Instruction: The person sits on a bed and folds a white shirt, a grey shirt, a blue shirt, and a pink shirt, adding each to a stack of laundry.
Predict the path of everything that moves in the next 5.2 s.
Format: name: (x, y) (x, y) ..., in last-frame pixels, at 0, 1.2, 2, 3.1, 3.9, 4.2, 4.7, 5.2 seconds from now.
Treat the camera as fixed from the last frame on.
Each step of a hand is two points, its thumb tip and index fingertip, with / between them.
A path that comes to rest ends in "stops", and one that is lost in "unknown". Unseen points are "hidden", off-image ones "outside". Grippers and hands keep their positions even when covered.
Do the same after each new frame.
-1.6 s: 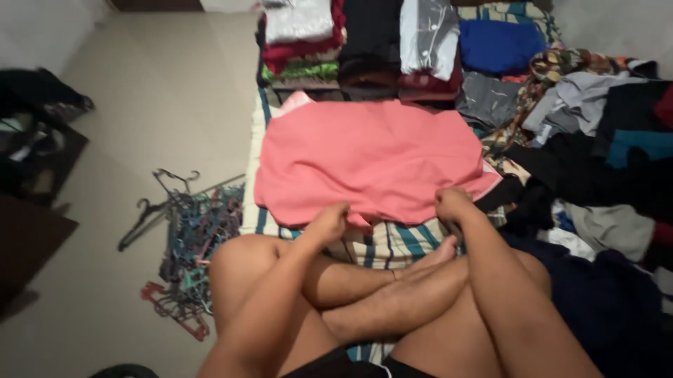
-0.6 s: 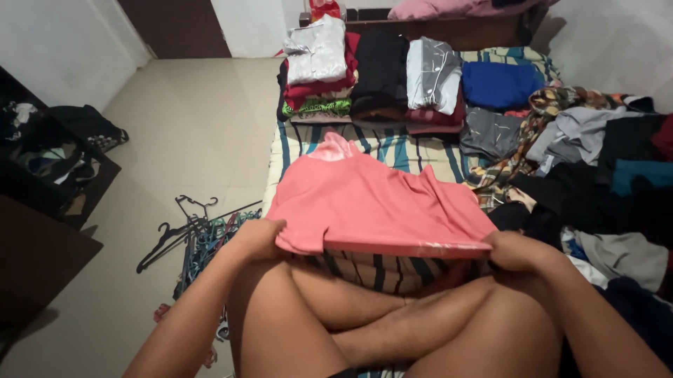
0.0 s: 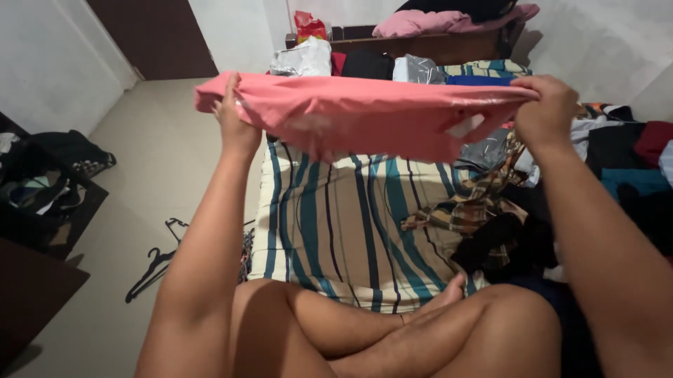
pink shirt with white print: (368, 113) (368, 240) (364, 226) (370, 233) (371, 236) (375, 235) (374, 236) (364, 232)
left hand: (260, 99)/(235, 73) (248, 271)/(266, 266) (270, 270)/(291, 248) (279, 239)/(280, 216) (278, 245)/(270, 239) (283, 245)/(278, 244) (287, 243)/(282, 236) (289, 195)/(285, 187)
right hand: (530, 99)/(516, 86) (486, 274)/(476, 276) (456, 276)/(439, 246) (321, 277)/(314, 269) (335, 265)/(335, 263) (337, 257)/(335, 252) (336, 254)/(335, 240) (426, 193)/(426, 186)

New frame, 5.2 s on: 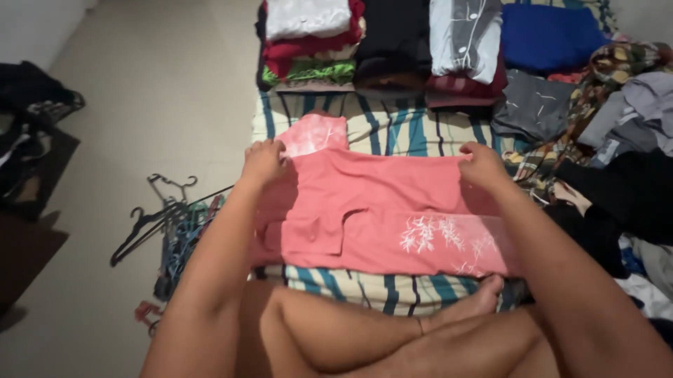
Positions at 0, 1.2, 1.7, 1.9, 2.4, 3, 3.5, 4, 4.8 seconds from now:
pink shirt with white print: (379, 208) (381, 227) (375, 232) (383, 235) (382, 231) (374, 233) (288, 225) (304, 219) (352, 206)
left hand: (287, 160)/(282, 149) (281, 260)/(283, 255) (286, 259)/(286, 242) (294, 262)/(291, 249) (280, 207)/(277, 190) (267, 191)/(263, 186) (227, 184)/(259, 185) (259, 215)/(251, 200) (301, 157)/(322, 159)
right hand: (460, 162)/(460, 151) (500, 236)/(504, 234) (473, 261)/(461, 244) (476, 256)/(461, 232) (491, 213)/(517, 203) (485, 239)/(496, 222) (282, 211)/(293, 171) (347, 219)/(351, 224) (364, 266)/(367, 267)

